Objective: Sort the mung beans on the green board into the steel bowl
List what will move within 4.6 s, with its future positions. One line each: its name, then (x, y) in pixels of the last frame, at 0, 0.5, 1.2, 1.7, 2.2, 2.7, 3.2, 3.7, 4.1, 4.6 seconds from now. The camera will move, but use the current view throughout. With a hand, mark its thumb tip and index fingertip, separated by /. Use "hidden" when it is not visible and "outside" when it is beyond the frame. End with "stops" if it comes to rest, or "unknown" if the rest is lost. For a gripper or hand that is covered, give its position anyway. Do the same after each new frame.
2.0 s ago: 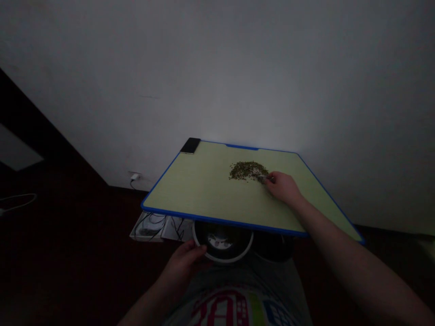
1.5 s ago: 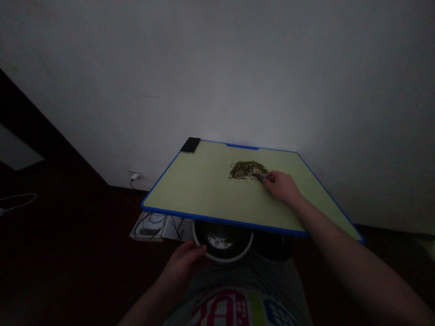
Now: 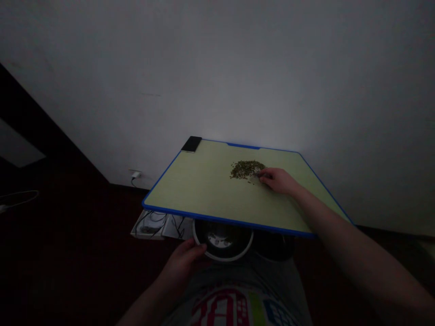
clear plastic scraper: (256, 177) (248, 187) (232, 207) (226, 216) (226, 213) (245, 190) (253, 179) (257, 180) stops
right hand: (261, 179)/(258, 177) (252, 185)/(249, 181) (237, 206)/(235, 201) (230, 218)/(227, 214) (229, 217)/(225, 208) (249, 191)/(249, 188) (255, 180)/(255, 176) (260, 180)/(260, 176) stops

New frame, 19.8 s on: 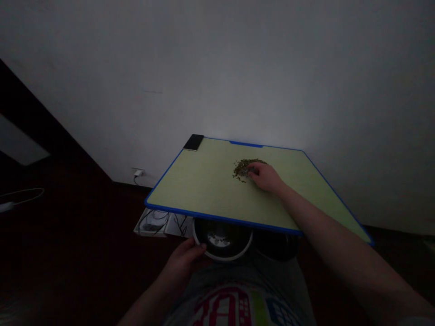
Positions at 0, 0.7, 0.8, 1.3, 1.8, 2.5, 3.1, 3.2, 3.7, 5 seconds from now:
clear plastic scraper: (246, 173) (244, 173) (244, 173) (244, 173) (242, 172) (237, 174) (233, 180) (232, 181) (230, 181) (236, 187)
pile of mung beans: (246, 166) (245, 164) (245, 165) (245, 164) (245, 163) (256, 162) (257, 167) stops
right hand: (250, 173)/(247, 168) (248, 172)/(245, 168) (248, 173)/(245, 168) (247, 173)/(245, 168) (244, 172)/(241, 167) (240, 173)/(235, 168) (238, 178)/(232, 173) (237, 180)/(231, 175) (234, 178)/(230, 173) (240, 186)/(240, 183)

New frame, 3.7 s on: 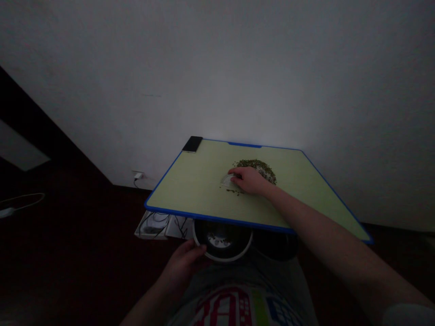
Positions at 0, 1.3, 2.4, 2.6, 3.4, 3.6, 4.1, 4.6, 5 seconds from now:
clear plastic scraper: (229, 182) (234, 188) (226, 196) (226, 198) (222, 209) (222, 210) (222, 211) (220, 202) (219, 208)
right hand: (233, 179)/(228, 174) (239, 187)/(239, 184) (230, 194)/(225, 188) (230, 197)/(225, 191) (227, 208)/(221, 201) (228, 208)/(221, 202) (228, 211)/(222, 203) (225, 202)/(221, 195) (224, 207)/(218, 200)

